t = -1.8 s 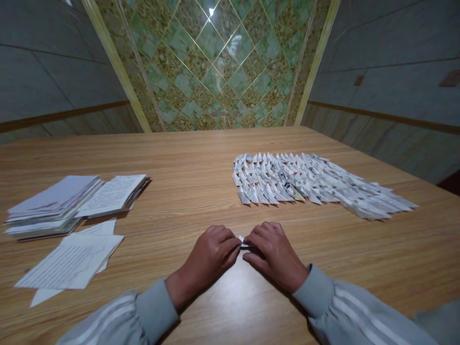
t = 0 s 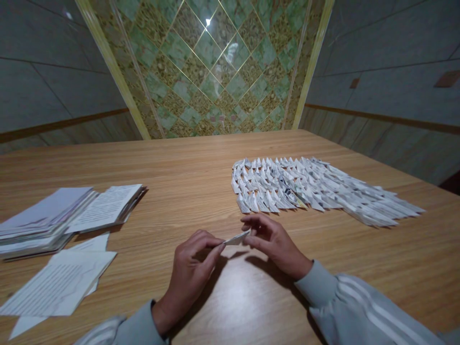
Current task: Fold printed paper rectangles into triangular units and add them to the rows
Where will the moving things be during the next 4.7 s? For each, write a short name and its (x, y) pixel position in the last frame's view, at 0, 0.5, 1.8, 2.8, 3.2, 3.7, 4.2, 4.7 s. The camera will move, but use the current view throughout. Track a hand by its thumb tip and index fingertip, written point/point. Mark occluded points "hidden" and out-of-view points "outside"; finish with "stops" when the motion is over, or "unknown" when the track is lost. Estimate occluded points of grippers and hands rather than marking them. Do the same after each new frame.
folded printed paper boat: (238, 239) (239, 258) (232, 246) (230, 252) (230, 254) (233, 260) (234, 259) (234, 252)
left hand: (223, 246)/(225, 254) (241, 257)/(247, 250) (231, 244)/(226, 234) (237, 255)/(236, 239) (238, 257)/(238, 267) (234, 252)/(233, 262) (236, 255)/(234, 264) (234, 253)/(232, 257)
right hand: (244, 238)/(242, 229) (240, 247)/(237, 250) (242, 247)/(231, 243) (234, 250)/(236, 254) (234, 251)/(238, 257) (234, 254)/(239, 259) (234, 253)/(237, 257) (240, 246)/(244, 251)

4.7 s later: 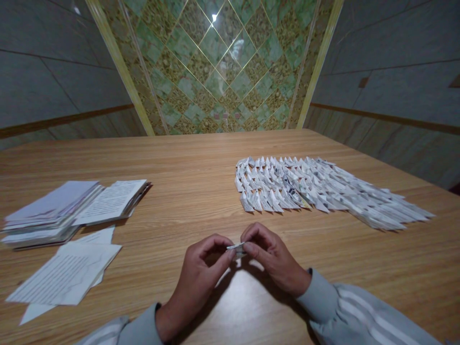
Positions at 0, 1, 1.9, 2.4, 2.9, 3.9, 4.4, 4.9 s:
folded printed paper boat: (238, 250) (239, 253) (237, 255) (240, 254) (238, 255) (237, 259) stops
left hand: (238, 251)/(235, 254) (237, 251)/(237, 255) (233, 249)/(234, 256) (234, 254)/(232, 251) (237, 254)/(235, 265) (235, 253)/(239, 256) (236, 256)/(237, 264) (233, 252)/(234, 265)
right hand: (245, 244)/(247, 250) (242, 246)/(243, 253) (243, 252)/(244, 254) (243, 245)/(244, 248) (239, 253)/(242, 258) (236, 254)/(241, 256) (236, 254)/(240, 258) (239, 251)/(242, 260)

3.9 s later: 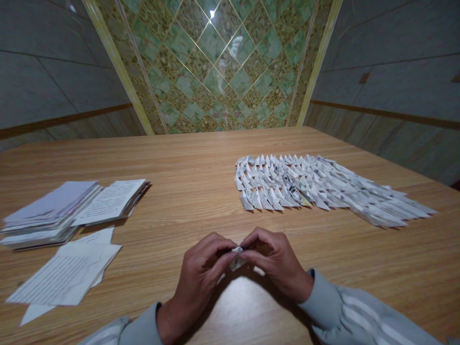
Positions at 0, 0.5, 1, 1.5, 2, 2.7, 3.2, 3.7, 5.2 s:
folded printed paper boat: (237, 258) (238, 258) (238, 259) (236, 234) (235, 241) (234, 247) (235, 245) (234, 243) (238, 243)
left hand: (235, 252)/(239, 255) (236, 254)/(237, 263) (233, 251)/(234, 264) (213, 232)/(214, 241) (217, 233)/(213, 240) (238, 253)/(230, 246) (234, 247)/(228, 249) (240, 248)/(229, 244) (231, 239)/(230, 229)
right hand: (236, 253)/(241, 254) (236, 253)/(240, 257) (239, 250)/(242, 258) (257, 228)/(256, 232) (250, 246)/(246, 246) (240, 251)/(245, 258) (239, 248)/(245, 239) (238, 248)/(242, 237) (249, 239)/(248, 242)

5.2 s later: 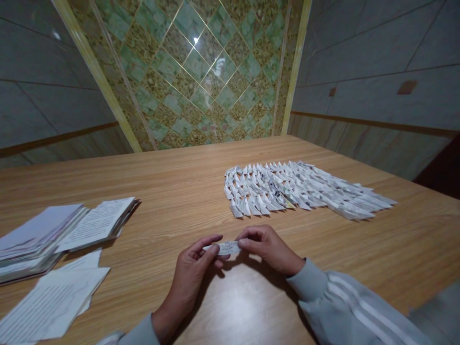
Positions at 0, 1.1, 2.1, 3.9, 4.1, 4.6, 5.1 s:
folded printed paper boat: (227, 248) (344, 214) hidden (337, 215) stops
printed paper rectangle: (98, 222) (98, 222) (98, 222) (99, 219) (94, 226) (212, 254) (235, 265)
left hand: (221, 246)/(220, 238) (220, 245)/(218, 240) (220, 244)/(225, 242) (89, 223)/(80, 235) (92, 223)/(85, 230) (216, 277)/(221, 274) (229, 288)/(229, 278)
right hand: (237, 244)/(237, 248) (356, 217)/(353, 217) (301, 211)/(302, 211) (237, 246)/(242, 256) (237, 246)/(241, 255) (237, 273)/(225, 252) (252, 274)/(254, 280)

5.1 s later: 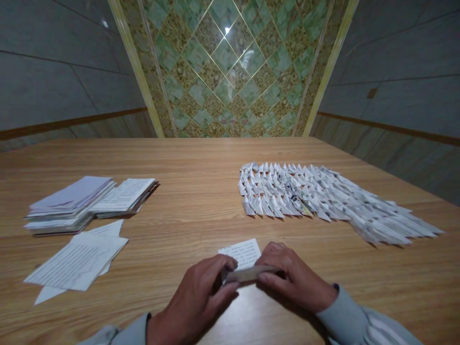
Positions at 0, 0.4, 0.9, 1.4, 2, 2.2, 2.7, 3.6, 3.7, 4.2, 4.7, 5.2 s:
left hand: (235, 284)/(235, 274) (226, 278)/(240, 261) (234, 297)/(246, 265) (240, 338)/(253, 270) (237, 342)/(250, 276) (237, 340)/(251, 276) (235, 336)/(249, 274) (229, 278)/(231, 279) (229, 277)/(231, 278) (231, 276)/(242, 273) (234, 261)/(233, 264) (236, 252)/(235, 256)
right hand: (259, 276)/(260, 282) (250, 261)/(249, 254) (252, 259)/(246, 234) (252, 257)/(243, 237) (251, 255)/(244, 236) (256, 250)/(251, 237) (252, 298)/(248, 272) (242, 276)/(246, 273) (240, 272)/(246, 273) (249, 267)/(246, 274) (257, 281)/(254, 276) (254, 266)/(259, 274)

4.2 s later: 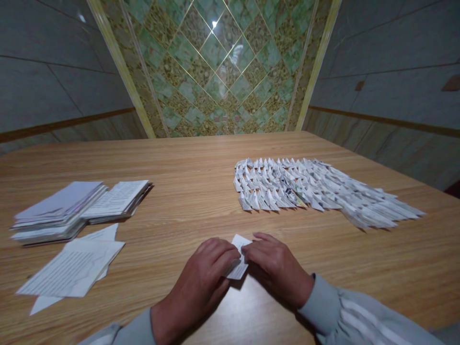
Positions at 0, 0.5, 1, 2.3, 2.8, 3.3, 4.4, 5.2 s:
printed paper rectangle: (239, 257) (243, 255) (245, 252) (244, 252) (245, 253) (241, 247) (243, 247) (249, 254)
left hand: (231, 270)/(242, 265) (233, 255)/(232, 258) (235, 246)/(234, 251) (234, 253)/(234, 249) (234, 250)/(236, 239) (233, 250)/(231, 246) (234, 266)/(243, 261) (237, 256)/(251, 241)
right hand: (248, 260)/(245, 266) (256, 272)/(253, 268) (253, 259)/(258, 265) (254, 261)/(258, 262) (255, 262)/(255, 250) (247, 270)/(243, 259) (266, 262)/(267, 271) (259, 239)/(248, 239)

